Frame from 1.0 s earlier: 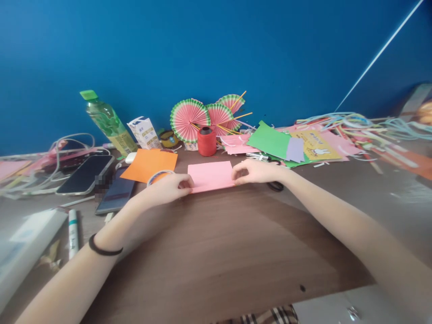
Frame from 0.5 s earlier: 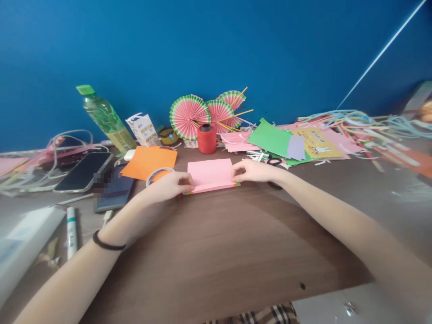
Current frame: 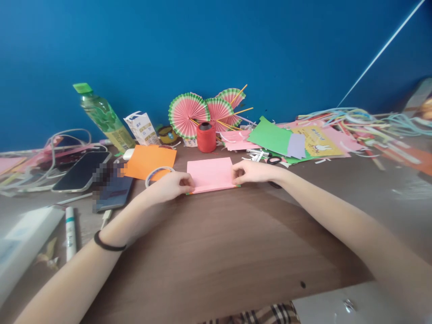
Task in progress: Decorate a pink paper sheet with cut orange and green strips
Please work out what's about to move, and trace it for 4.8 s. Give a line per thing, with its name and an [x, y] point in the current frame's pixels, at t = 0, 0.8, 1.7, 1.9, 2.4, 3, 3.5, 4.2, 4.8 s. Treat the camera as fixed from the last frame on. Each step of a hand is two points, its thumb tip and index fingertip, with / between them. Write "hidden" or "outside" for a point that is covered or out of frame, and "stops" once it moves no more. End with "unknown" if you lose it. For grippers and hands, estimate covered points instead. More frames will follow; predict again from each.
left hand: [194, 190]/[191, 191] [193, 191]/[191, 191] [194, 192]/[191, 193] [194, 193]/[190, 193] [192, 190]/[196, 192] [196, 188]/[206, 190] [196, 189]/[212, 189] [194, 190]/[203, 194] [189, 190]/[192, 195]
right hand: [235, 185]/[237, 184] [235, 186]/[238, 185] [235, 186]/[238, 184] [235, 187]/[238, 184] [235, 186]/[232, 188] [228, 187]/[225, 193] [228, 186]/[214, 193] [226, 186]/[223, 193] [234, 186]/[233, 187]

